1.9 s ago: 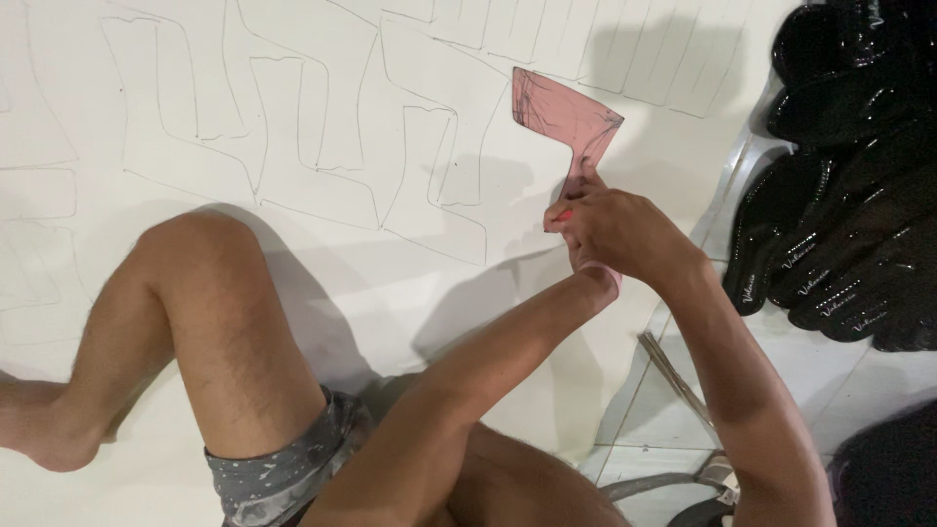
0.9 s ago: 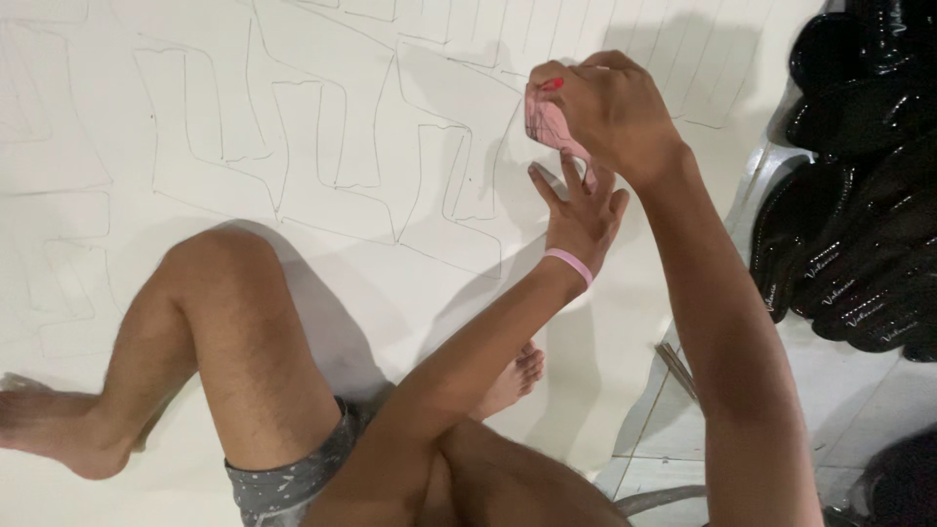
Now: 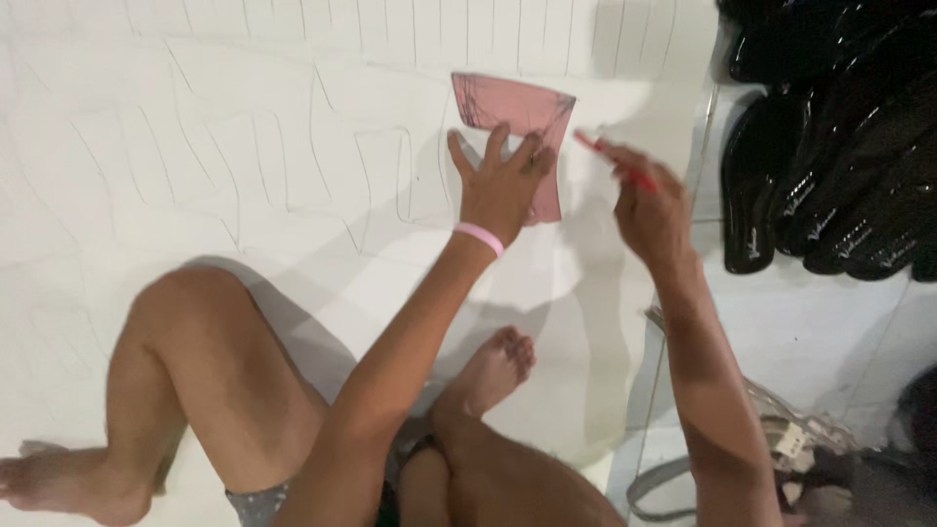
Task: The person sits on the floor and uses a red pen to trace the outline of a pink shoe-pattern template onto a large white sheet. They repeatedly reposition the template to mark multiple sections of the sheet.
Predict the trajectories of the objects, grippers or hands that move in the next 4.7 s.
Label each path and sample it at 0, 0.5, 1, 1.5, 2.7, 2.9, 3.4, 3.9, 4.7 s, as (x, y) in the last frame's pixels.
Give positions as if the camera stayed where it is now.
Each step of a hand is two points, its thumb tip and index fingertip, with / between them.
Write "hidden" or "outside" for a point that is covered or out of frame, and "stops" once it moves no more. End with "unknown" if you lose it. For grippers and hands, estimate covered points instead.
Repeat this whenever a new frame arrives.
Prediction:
pink L-shaped pattern template: (539, 120) (539, 117) (539, 119) (419, 109) (500, 237) stops
red pen: (618, 161) (576, 227) (564, 251) (651, 283) (590, 274) stops
left hand: (520, 196)/(545, 156) (514, 187)/(543, 163) (525, 203)/(549, 163) (413, 108)/(394, 111) (480, 246)/(481, 190) stops
right hand: (626, 166)/(606, 147) (582, 230)/(574, 210) (576, 254)/(565, 242) (650, 284)/(634, 273) (553, 277)/(569, 251) stops

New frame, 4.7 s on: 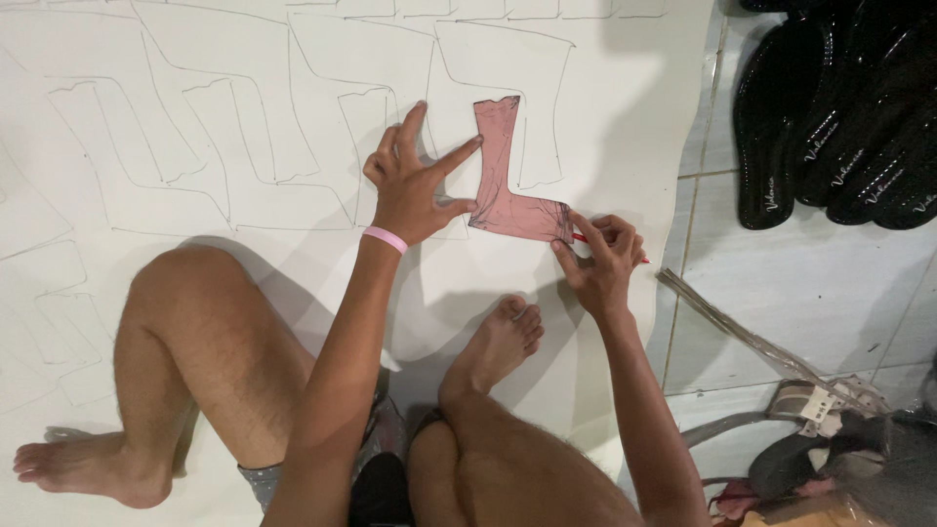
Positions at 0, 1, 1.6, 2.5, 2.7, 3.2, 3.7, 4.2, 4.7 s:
pink L-shaped pattern template: (496, 202) (508, 136) (504, 149) (504, 136) (518, 209) (513, 214) (506, 210) (490, 195) (637, 94)
red pen: (594, 242) (635, 202) (491, 207) (564, 107) (537, 166) (595, 273) (500, 261) (639, 281) (682, 232)
left hand: (478, 215)/(478, 150) (510, 178)/(512, 136) (481, 214)/(516, 161) (524, 174)/(524, 147) (501, 181)/(502, 157) (505, 208)/(512, 208) (483, 207)/(505, 201) (470, 215)/(484, 164) (610, 180)/(587, 119)
right hand: (554, 245)/(570, 218) (598, 206)/(620, 178) (503, 226)/(485, 221) (568, 111)/(555, 101) (547, 172)/(526, 150) (597, 281)/(592, 262) (505, 268)/(496, 254) (646, 286)/(634, 275) (663, 236)/(676, 223)

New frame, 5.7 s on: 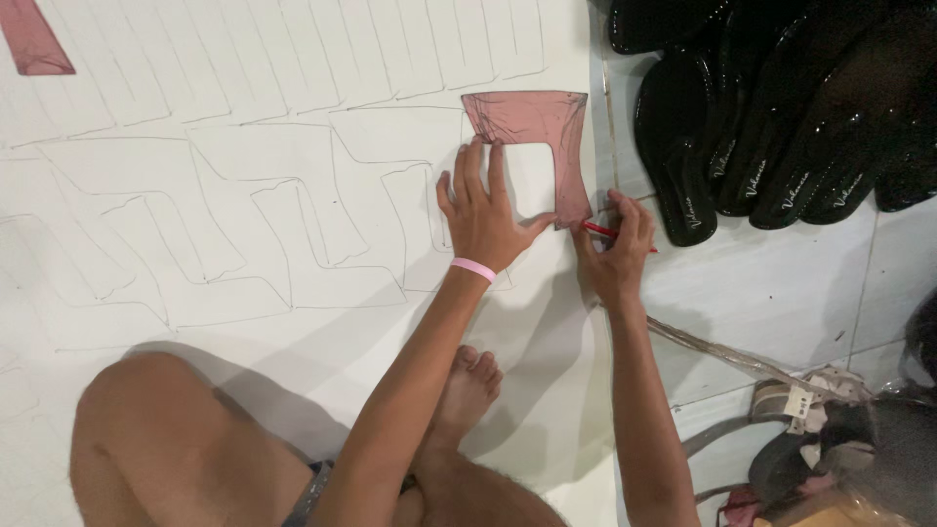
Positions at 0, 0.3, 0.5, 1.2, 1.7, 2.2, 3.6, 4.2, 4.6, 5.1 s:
pink L-shaped pattern template: (562, 129) (561, 129) (560, 128) (561, 124) (564, 126) (564, 126) (544, 114) (504, 120) (558, 116) (560, 121)
red pen: (611, 234) (607, 232) (605, 231) (604, 232) (607, 234) (622, 202) (552, 136) (490, 82) (613, 86) (622, 179)
left hand: (554, 218)/(494, 142) (553, 217)/(487, 144) (552, 218)/(486, 144) (555, 215)/(488, 140) (558, 217)/(547, 153) (567, 212)/(578, 172) (590, 199)/(582, 173) (580, 203)/(582, 150) (585, 173)/(575, 145) (562, 206)/(563, 156)
right hand: (575, 222)/(607, 189) (576, 225)/(590, 200) (576, 224)/(589, 199) (574, 221)/(588, 198) (573, 217)/(607, 187) (616, 204)/(592, 188) (552, 151)/(549, 130) (498, 94)/(481, 85) (608, 80)/(600, 79) (621, 175)/(601, 155)

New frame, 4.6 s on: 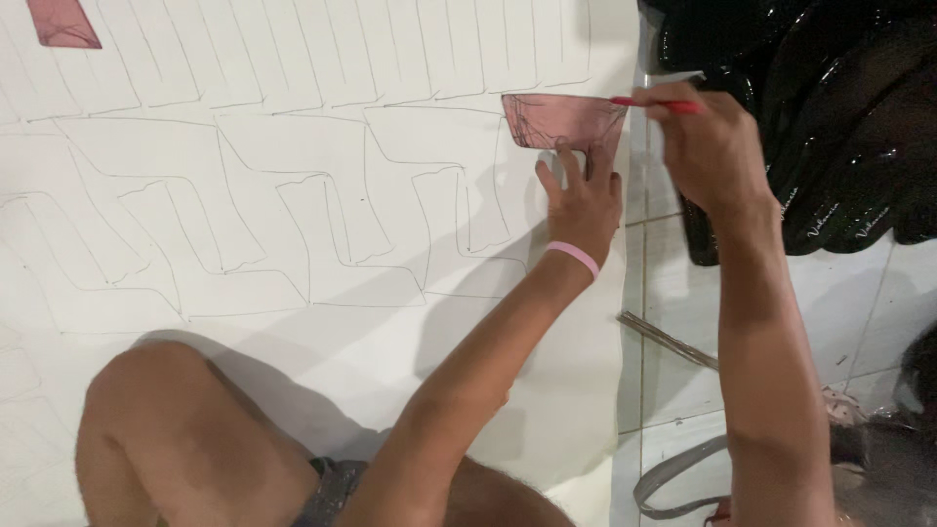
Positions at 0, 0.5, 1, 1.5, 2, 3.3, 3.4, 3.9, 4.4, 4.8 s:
pink L-shaped pattern template: (589, 126) (591, 131) (584, 126) (556, 136) (537, 268) (547, 257) stops
red pen: (656, 104) (653, 198) (622, 262) (680, 293) (606, 301) stops
left hand: (611, 186)/(604, 156) (584, 216)/(590, 167) (584, 220)/(591, 170) (558, 140)/(534, 148) (526, 247)/(516, 211) (523, 268)/(538, 203) (523, 268)/(539, 203) (520, 269)/(533, 194) (520, 269)/(535, 191) (520, 266)/(536, 175)
right hand: (651, 98)/(643, 96) (652, 193)/(635, 172) (631, 269)/(620, 258) (695, 295)/(681, 279) (570, 309)/(608, 287) (588, 293)/(620, 290) (587, 295)/(618, 290) stops

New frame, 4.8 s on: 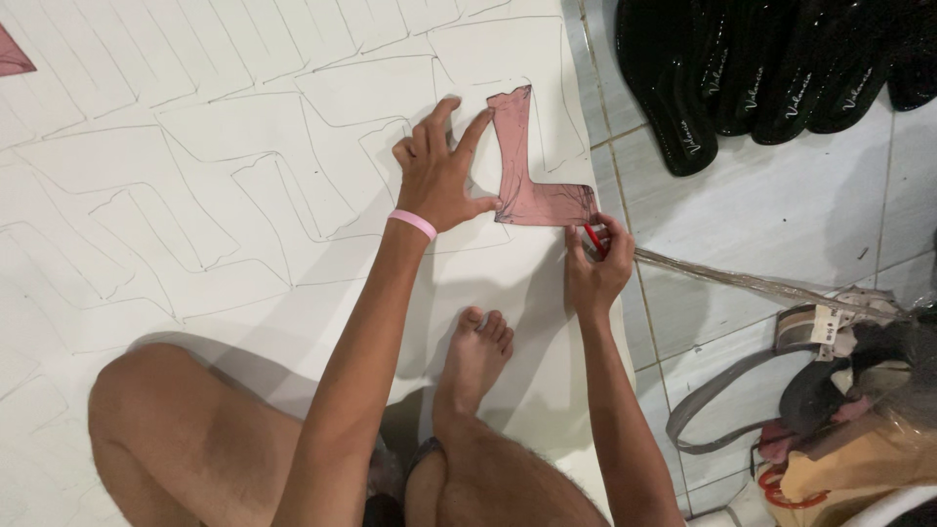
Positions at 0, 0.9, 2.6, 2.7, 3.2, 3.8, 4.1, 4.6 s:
pink L-shaped pattern template: (518, 193) (507, 195) (508, 218) (506, 219) (523, 206) (543, 176) (553, 159) (409, 295)
red pen: (596, 239) (605, 215) (597, 249) (616, 254) (612, 237) (605, 185) (617, 171) (418, 255)
left hand: (496, 213)/(489, 113) (490, 185)/(447, 115) (508, 126)/(507, 128) (500, 159)/(504, 124) (510, 242)/(494, 164) (449, 292)/(435, 273) (447, 281)/(436, 267) outside
right hand: (571, 228)/(599, 214) (576, 213)/(596, 195) (597, 257)/(595, 226) (607, 255)/(610, 229) (585, 235)/(604, 216) (562, 210)/(602, 176) (570, 199)/(614, 159) (422, 280)/(401, 248)

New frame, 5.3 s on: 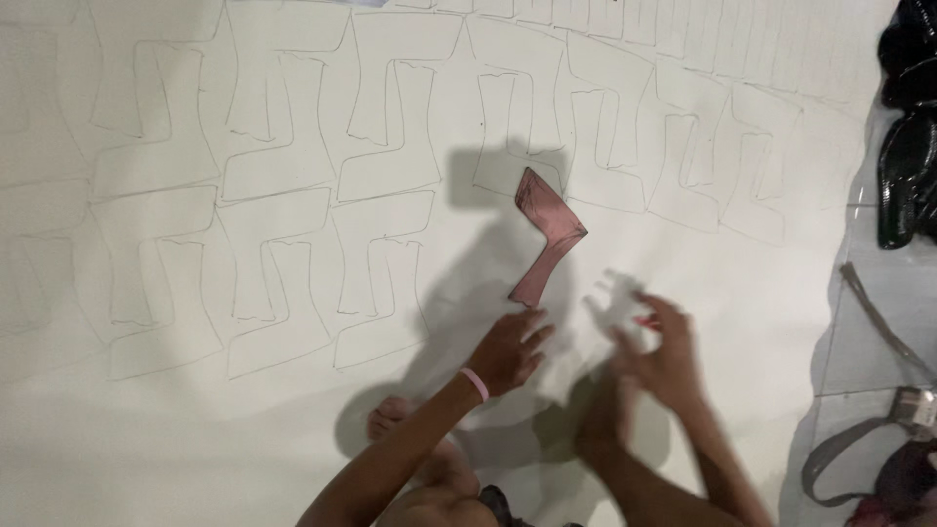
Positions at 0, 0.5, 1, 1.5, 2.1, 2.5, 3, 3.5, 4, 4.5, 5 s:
pink L-shaped pattern template: (558, 228) (544, 226) (516, 227) (507, 224) (502, 224) (500, 223) (500, 223) (501, 220) stops
red pen: (647, 321) (566, 254) (574, 257) (571, 253) (569, 251) (568, 252) (568, 249) (570, 250) (571, 249) (542, 251) (519, 268)
left hand: (539, 354)/(546, 321) (473, 284)/(451, 248) (490, 283)/(449, 228) (494, 280)/(443, 218) (493, 281)/(436, 220) (490, 283)/(435, 220) (496, 300)/(436, 219) (488, 285)/(465, 229) (500, 294)/(506, 241) (510, 292)/(527, 258) (512, 290)/(530, 266)
right hand: (614, 343)/(639, 294) (526, 294)/(553, 227) (523, 299)/(539, 229) (509, 299)/(526, 232) (508, 297)/(522, 231) (506, 295)/(521, 228) (506, 294)/(520, 227) (507, 295)/(524, 227) (508, 292)/(524, 224) (533, 249)/(515, 239) (528, 273)/(516, 269)

